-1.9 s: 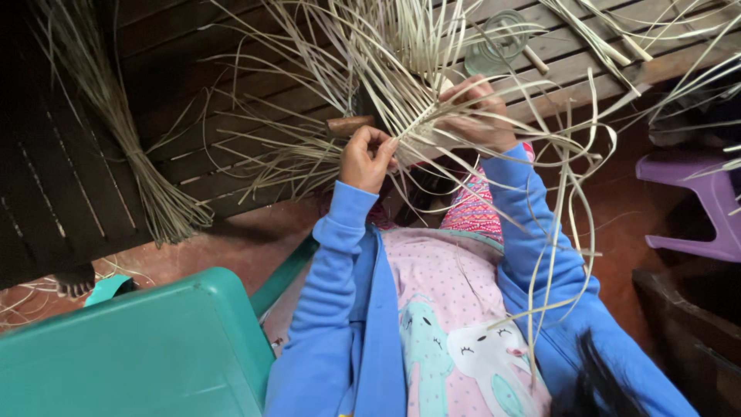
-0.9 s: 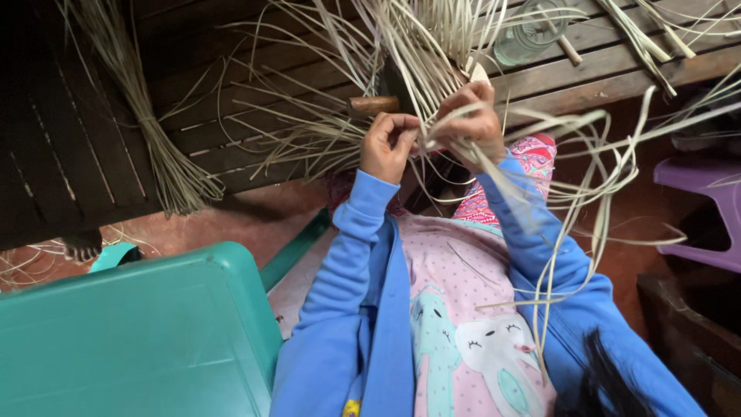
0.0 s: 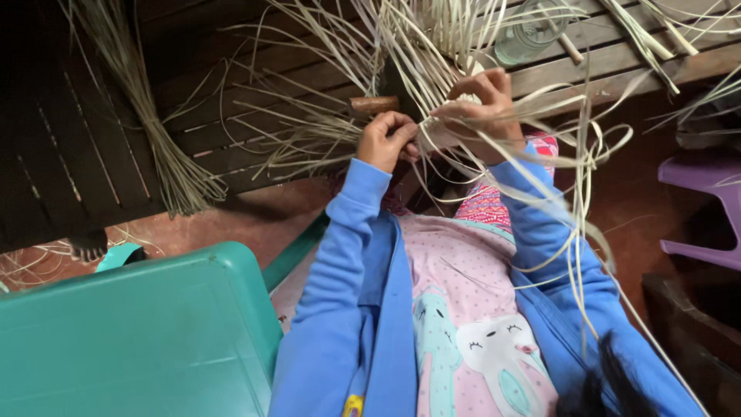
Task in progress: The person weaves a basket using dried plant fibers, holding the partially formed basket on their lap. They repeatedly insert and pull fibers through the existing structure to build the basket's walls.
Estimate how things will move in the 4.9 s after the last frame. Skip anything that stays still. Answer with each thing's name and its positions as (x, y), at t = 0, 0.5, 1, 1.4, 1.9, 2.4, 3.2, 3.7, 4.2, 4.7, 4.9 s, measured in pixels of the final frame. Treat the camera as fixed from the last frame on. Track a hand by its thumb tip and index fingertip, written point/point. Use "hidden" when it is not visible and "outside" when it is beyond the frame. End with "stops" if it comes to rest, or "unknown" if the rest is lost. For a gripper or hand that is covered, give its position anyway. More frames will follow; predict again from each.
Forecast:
partially woven basket with long loose fibers: (449, 114) (453, 106) (451, 108) (462, 101) (466, 96) (473, 94) (469, 96) stops
left hand: (414, 125)/(414, 126) (412, 119)/(411, 117) (412, 132)/(419, 113) (420, 120)/(415, 111) (427, 120)/(431, 110) (428, 118)/(427, 108) (431, 112)/(422, 95) (419, 115)/(405, 76) (425, 114)/(432, 95) (435, 116)/(436, 106) (424, 121)/(436, 107)
right hand: (437, 124)/(437, 118) (428, 143)/(425, 142) (422, 115)/(424, 105) (450, 141)/(438, 128) (449, 128)/(442, 116) (465, 137)/(448, 126) (443, 131)/(447, 118) (452, 117)/(445, 99) (452, 108)/(444, 86) (461, 138)/(453, 119) (452, 119)/(446, 111)

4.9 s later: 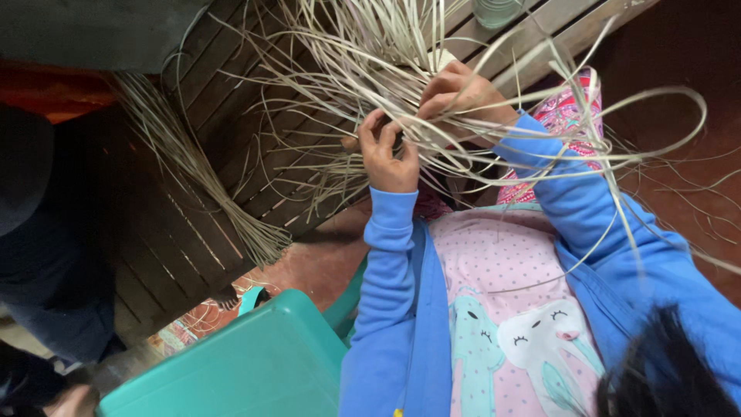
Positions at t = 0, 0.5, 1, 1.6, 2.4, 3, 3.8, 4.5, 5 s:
left hand: (404, 139)/(408, 124) (417, 129)/(402, 123) (412, 116)/(393, 113) (413, 128)/(405, 114) (412, 121)/(399, 92) (410, 117)/(374, 77) (420, 118)/(389, 74) (422, 103)/(415, 87) (426, 100)/(415, 85)
right hand: (423, 131)/(419, 124) (413, 116)/(410, 103) (430, 132)/(427, 119) (415, 105)/(413, 94) (413, 78)/(406, 77) (432, 97)/(420, 94) (470, 115)/(444, 98) (450, 92)/(444, 90) (430, 78)/(428, 69)

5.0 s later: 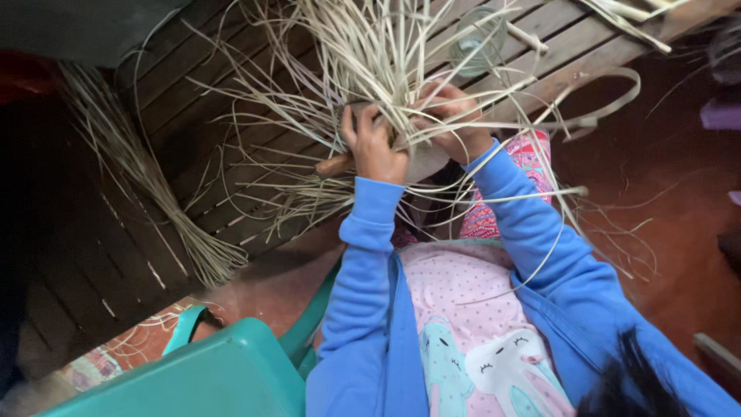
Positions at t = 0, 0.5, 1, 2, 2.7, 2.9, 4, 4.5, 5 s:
partially woven basket with long loose fibers: (417, 130) (419, 129) (419, 127) (426, 125) (425, 127) (423, 125) (414, 146) (420, 137) (412, 136)
left hand: (405, 137)/(396, 121) (405, 130)/(391, 114) (403, 129)/(395, 122) (393, 129)/(399, 113) (395, 125)/(397, 116) (390, 125)/(396, 108) (413, 121)/(410, 123) (413, 109)/(403, 110) (380, 87)/(372, 99)
right hand: (412, 118)/(410, 110) (430, 140)/(427, 135) (417, 122)/(417, 112) (416, 108)/(422, 107) (431, 123)/(438, 114) (414, 168)/(435, 117) outside/(735, 217) (611, 335)/(630, 297) (402, 183)/(429, 120)

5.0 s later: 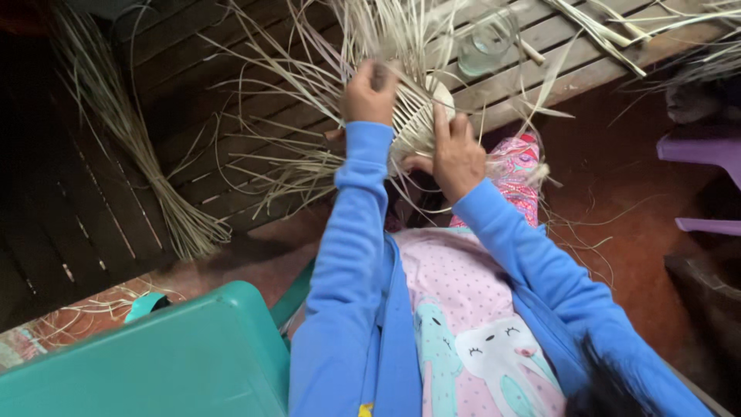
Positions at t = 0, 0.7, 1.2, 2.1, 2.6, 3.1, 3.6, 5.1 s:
left hand: (397, 65)/(387, 77) (401, 143)/(385, 141) (389, 144)/(388, 147) (390, 138)/(379, 153) (339, 180)/(337, 177) (334, 162)/(349, 144) (379, 178)/(361, 143) (387, 142)/(383, 148)
right hand: (405, 164)/(439, 103) (409, 180)/(437, 116) (442, 141)/(451, 107) (360, 172)/(357, 169) (408, 139)/(406, 123) (393, 151)/(396, 128) (396, 157)/(382, 145) (391, 154)/(396, 133)

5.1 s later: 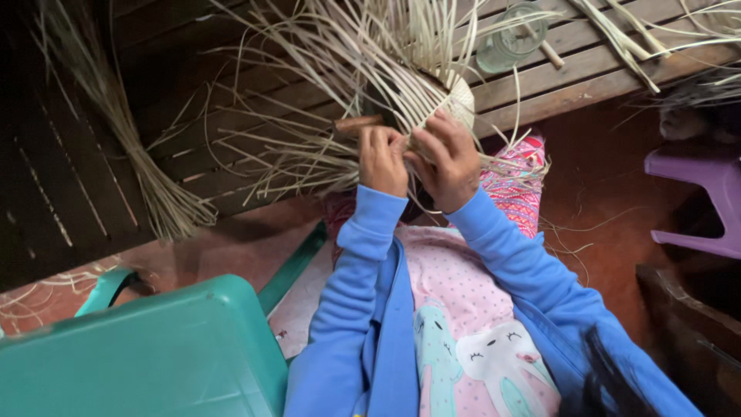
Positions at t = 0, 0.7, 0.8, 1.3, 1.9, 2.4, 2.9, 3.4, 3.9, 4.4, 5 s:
left hand: (403, 137)/(397, 142) (401, 135)/(397, 140) (401, 134)/(397, 140) (404, 136)/(399, 138) (400, 136)/(395, 137) (400, 138)/(395, 141) (396, 138)/(393, 139) (399, 136)/(399, 131) (407, 138)/(398, 124) (411, 134)/(408, 131) (411, 134)/(405, 126)
right hand: (407, 151)/(417, 129) (478, 124)/(478, 75) (475, 124)/(471, 79) (510, 128)/(490, 117) (481, 69)/(510, 40) (459, 89)/(484, 60) (452, 102)/(482, 74) (399, 134)/(408, 128) (416, 165)/(418, 159) (414, 136)/(418, 132) (414, 124)/(418, 114)

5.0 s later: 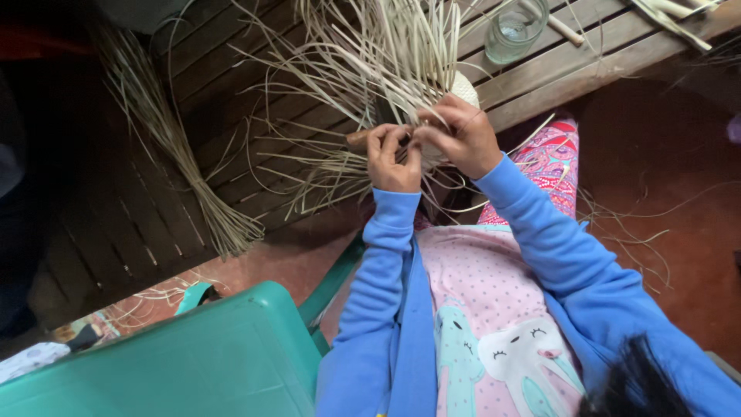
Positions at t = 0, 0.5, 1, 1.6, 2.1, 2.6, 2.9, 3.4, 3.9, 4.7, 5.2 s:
partially woven basket with long loose fibers: (442, 114) (452, 106) (454, 101) (454, 104) (452, 102) (447, 108) (442, 107) (447, 110) (445, 123) (443, 110) (447, 113)
left hand: (418, 138)/(410, 131) (422, 129)/(391, 105) (420, 130)/(414, 121) (418, 123)/(387, 95) (421, 125)/(415, 119) (425, 119)/(399, 88) (424, 123)/(411, 99) (427, 111)/(389, 87) (425, 107)/(411, 86) (420, 104)/(382, 76) (422, 109)/(411, 88)
right hand: (415, 128)/(417, 119) (449, 140)/(465, 135) (428, 120)/(424, 110) (446, 137)/(456, 128) (425, 119)/(436, 113) (444, 113)/(452, 102) (430, 107)/(430, 95) (442, 136)/(450, 129) (446, 109)/(443, 101) (439, 139)/(448, 131) (439, 106)/(447, 98)

